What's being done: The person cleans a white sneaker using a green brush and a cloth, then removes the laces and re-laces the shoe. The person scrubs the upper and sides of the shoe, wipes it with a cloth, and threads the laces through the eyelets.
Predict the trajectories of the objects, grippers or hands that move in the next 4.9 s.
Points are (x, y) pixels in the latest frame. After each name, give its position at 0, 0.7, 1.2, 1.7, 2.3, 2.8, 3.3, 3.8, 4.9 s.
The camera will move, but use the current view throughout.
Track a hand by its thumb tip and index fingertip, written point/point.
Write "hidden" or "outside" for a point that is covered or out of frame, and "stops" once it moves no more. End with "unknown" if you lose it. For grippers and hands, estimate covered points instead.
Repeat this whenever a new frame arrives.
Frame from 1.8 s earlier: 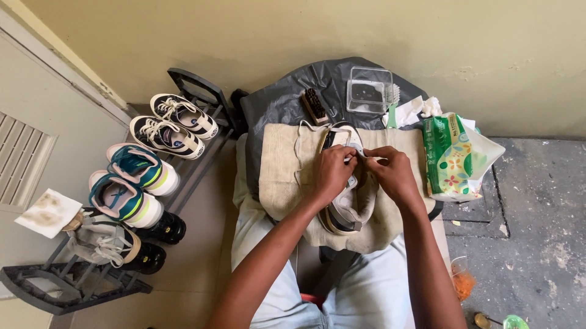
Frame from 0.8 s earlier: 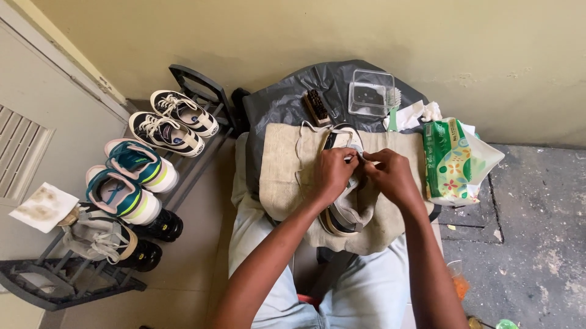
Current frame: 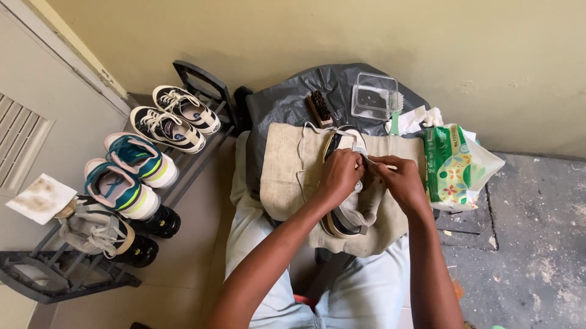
left hand: (361, 169)/(360, 168) (357, 165)/(360, 162) (361, 163)/(364, 162) (366, 162)/(370, 161) (362, 160)/(367, 157) (356, 160)/(354, 153) (358, 160)/(357, 152) (358, 161)/(361, 148) (358, 171)/(343, 150)
right hand: (375, 165)/(371, 159) (372, 164)/(370, 156) (379, 160)/(373, 160) (378, 160)/(372, 161) (369, 160)/(368, 159) (363, 157)/(365, 158) (367, 152)/(368, 149) (366, 151)/(367, 150) (396, 133)/(397, 135)

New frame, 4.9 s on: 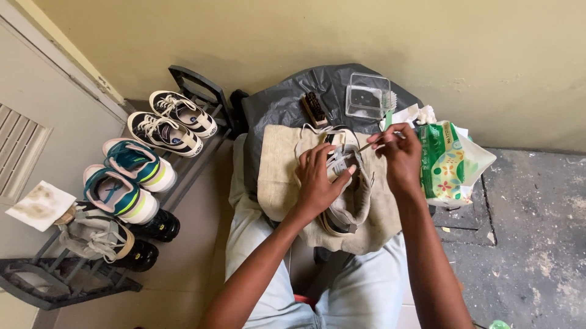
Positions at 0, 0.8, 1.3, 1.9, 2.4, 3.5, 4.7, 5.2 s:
light grey shoelace: (353, 150) (361, 160) (375, 184) (353, 152) (347, 155) (339, 157) (313, 181) (321, 196)
left hand: (351, 170)/(336, 149) (351, 185)/(349, 156) (338, 173)/(341, 152) (348, 167)/(334, 148) (341, 185)/(323, 169) (320, 166)/(319, 170) (322, 199)/(330, 163) (322, 250)/(337, 226)
right hand: (387, 132)/(388, 134) (371, 165)/(372, 161) (415, 243)/(416, 250) (397, 284)/(401, 279) (367, 166)/(369, 163) (358, 196)/(367, 196) (350, 215)/(360, 191) (402, 226)/(394, 205)

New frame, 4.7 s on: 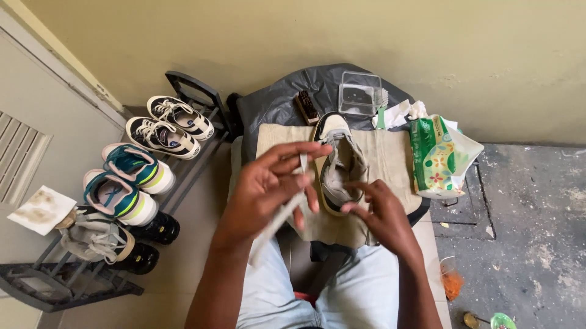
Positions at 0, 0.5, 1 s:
light grey shoelace: (305, 169) (312, 180) (322, 225)
left hand: (310, 179)/(317, 147) (311, 226)/(325, 204) (318, 285)/(327, 278)
right hand: (343, 204)/(352, 181) (391, 208)/(383, 188) (388, 248)/(383, 240)

